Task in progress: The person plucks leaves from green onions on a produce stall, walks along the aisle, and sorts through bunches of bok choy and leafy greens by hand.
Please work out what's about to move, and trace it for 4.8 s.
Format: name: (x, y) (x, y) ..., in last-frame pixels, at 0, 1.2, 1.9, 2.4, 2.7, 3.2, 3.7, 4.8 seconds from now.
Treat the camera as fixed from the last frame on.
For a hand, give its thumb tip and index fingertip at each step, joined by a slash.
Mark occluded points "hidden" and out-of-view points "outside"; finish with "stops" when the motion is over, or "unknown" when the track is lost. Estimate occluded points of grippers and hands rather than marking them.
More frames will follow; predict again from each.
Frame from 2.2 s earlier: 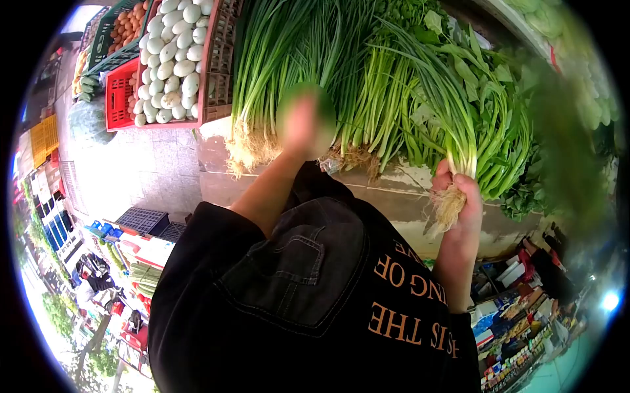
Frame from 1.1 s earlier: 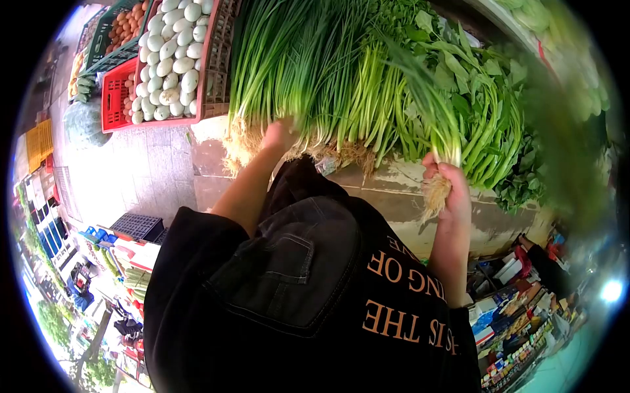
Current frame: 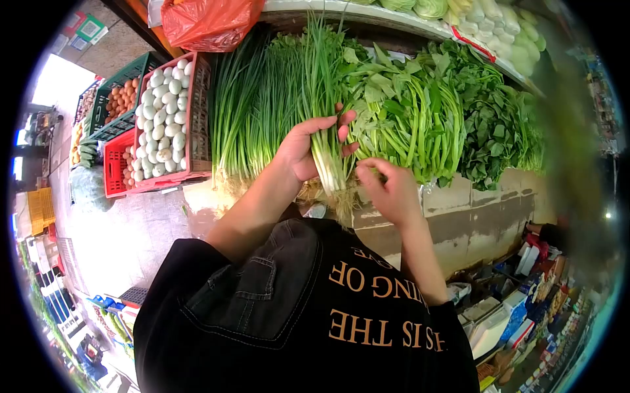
bunch of green onions: (324, 116) (241, 141) (238, 133) (276, 137) (288, 141) (281, 156) (275, 142) (274, 149)
plucked green onion leaves: hidden (303, 154) (418, 212) (378, 162) (354, 178) (371, 193) (407, 200) (356, 193)
left hand: (329, 118)/(341, 107) (252, 132)/(259, 127) (245, 124)/(254, 121) (299, 161)/(300, 117) (316, 179)/(314, 125) (296, 170)/(293, 132) (286, 151)/(289, 122) (301, 166)/(306, 147)
right hand: (361, 171)/(364, 168) (309, 150)/(303, 155) (442, 201)/(426, 200) (373, 171)/(371, 166) (333, 186)/(340, 179) (353, 191)/(353, 187) (401, 194)/(404, 179) (345, 190)/(338, 179)

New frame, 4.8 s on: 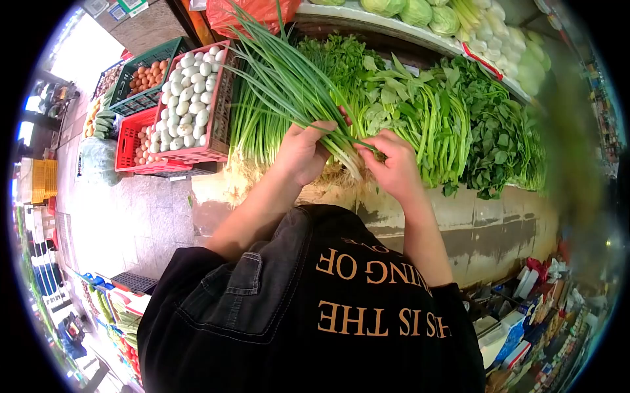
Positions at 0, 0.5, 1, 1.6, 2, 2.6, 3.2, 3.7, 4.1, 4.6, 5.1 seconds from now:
bunch of green onions: (309, 106) (311, 105) (310, 109) (308, 89) (337, 90) (353, 96) (339, 97) (339, 115) (346, 122) (341, 118) (347, 87)
plucked green onion leaves: (377, 154) (410, 172) (441, 174) hidden hidden hidden hidden hidden hidden hidden hidden
left hand: (331, 122)/(336, 109) (326, 105)/(331, 101) (318, 100)/(319, 95) (353, 103)/(329, 91) (353, 109)/(343, 89) (372, 123)/(354, 92) (354, 118)/(348, 106) (344, 117)/(355, 114) (347, 127)/(348, 124) (329, 122)/(329, 122) (255, 158)/(262, 166)
right hand: (367, 151)/(362, 140) (393, 175)/(394, 171) (427, 171)/(426, 166) (372, 148)/(374, 135) (384, 130)/(377, 132) (379, 121)/(378, 123) (362, 145)/(363, 148) (362, 152)/(362, 156) (374, 150)/(372, 149) (373, 140)/(374, 139) (391, 109)/(388, 111)

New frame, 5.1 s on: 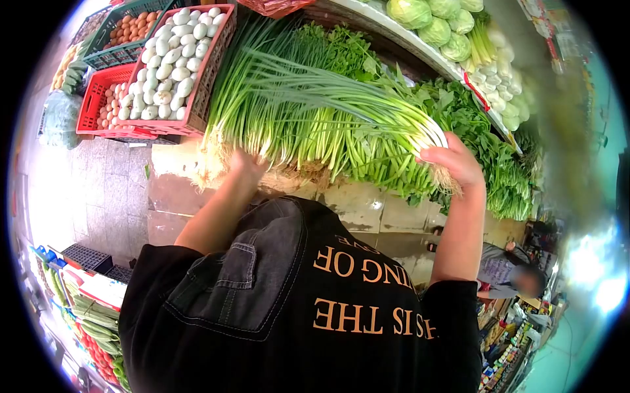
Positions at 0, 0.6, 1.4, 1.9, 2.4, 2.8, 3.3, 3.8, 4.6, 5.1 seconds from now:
bunch of green onions: (376, 104) (318, 124) (248, 142) (298, 102) (282, 115) (289, 110) (289, 110) (289, 110) hidden hidden
plucked green onion leaves: hidden (379, 166) (432, 188) (424, 186) (397, 163) (412, 155) (412, 155) (398, 129) hidden hidden
left hand: (243, 147)/(246, 155) (316, 91)/(333, 101) (261, 136)/(266, 131) (308, 104)/(313, 93) (291, 119)/(273, 113) (287, 127)/(279, 105) (292, 152)/(297, 153) (279, 90)/(284, 90) (278, 132)/(273, 132) (278, 131)/(275, 132)
right hand: (425, 150)/(417, 146) (355, 165)/(371, 176) (428, 183)/(425, 174) (425, 181)/(421, 178) (399, 157)/(394, 164) (405, 146)/(408, 155) (408, 149)/(414, 153) (388, 120)/(394, 122) (282, 125)/(283, 120) (285, 112)/(286, 111)

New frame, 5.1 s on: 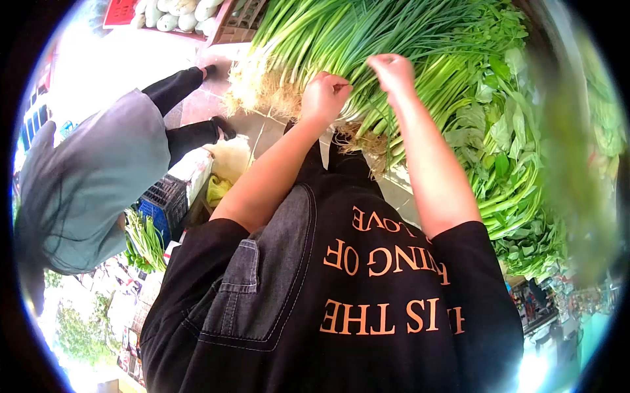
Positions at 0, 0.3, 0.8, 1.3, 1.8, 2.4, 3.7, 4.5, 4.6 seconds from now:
plucked green onion leaves: hidden hidden hidden hidden hidden (444, 183) (412, 154) (431, 163) (432, 163)
left hand: (349, 88)/(345, 86) (346, 86)/(341, 82) (343, 89)/(335, 81) (325, 105)/(325, 98) (343, 118)/(350, 112) (315, 72)/(307, 58) (318, 87)/(308, 71) (311, 97)/(305, 95) (313, 98)/(307, 95)
right hand: (371, 65)/(373, 62) (381, 57)/(384, 54) (373, 77)/(372, 77) (379, 82)/(385, 87) (381, 88)/(383, 92) (437, 171)/(435, 169) (406, 146)/(405, 145) (421, 151)/(418, 150) (422, 153)/(418, 152)

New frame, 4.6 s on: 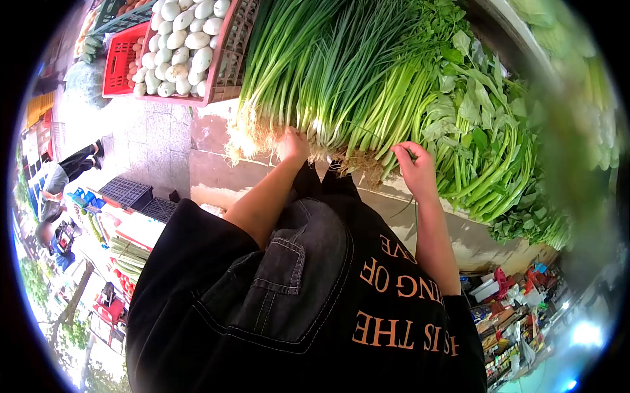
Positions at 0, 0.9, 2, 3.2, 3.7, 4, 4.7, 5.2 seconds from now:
plucked green onion leaves: (408, 154) (418, 157) (411, 183) (366, 161) (355, 125) (376, 131) (381, 136) (386, 141)
left hand: (301, 134)/(295, 133) (296, 131)/(287, 121) (345, 119)/(360, 109) (309, 132)/(305, 111) (290, 135)/(288, 120) (299, 135)/(290, 117) (301, 131)/(293, 116) (297, 126)/(291, 123)
right hand: (396, 149)/(394, 149) (406, 149)/(404, 150) (402, 173)/(401, 174) (362, 160)/(354, 158) (318, 131)/(314, 129) (337, 136)/(325, 128) (340, 134)/(325, 127) (346, 137)/(330, 127)

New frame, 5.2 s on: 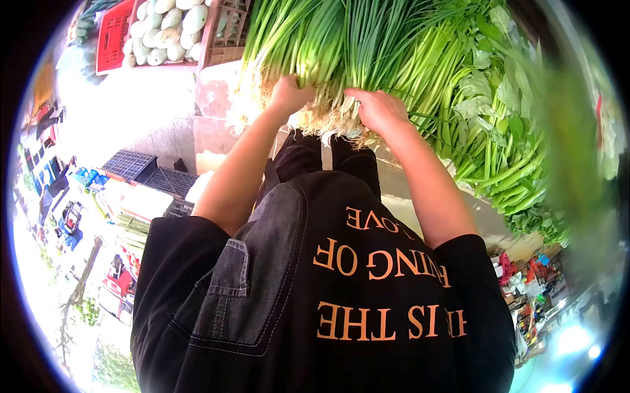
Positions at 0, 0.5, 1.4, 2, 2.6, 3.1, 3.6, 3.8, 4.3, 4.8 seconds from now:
plucked green onion leaves: (415, 115) (407, 114) hidden hidden (418, 147) (410, 94) hidden hidden hidden hidden
left hand: (310, 91)/(303, 87) (312, 99)/(296, 69) (321, 106)/(313, 76) (333, 79)/(331, 76) (320, 87)/(320, 85) (322, 101)/(324, 106) (305, 122)/(303, 114) (335, 109)/(332, 102) (349, 96)/(337, 91) (345, 99)/(339, 95)
right hand: (368, 106)/(350, 93) (366, 108)/(345, 94) (365, 121)/(352, 98) (410, 155)/(408, 143) (379, 128)/(368, 103) (350, 80)/(340, 79) (375, 71)/(359, 63) (403, 62)/(398, 62) (394, 97)/(392, 99) (380, 97)/(377, 99)

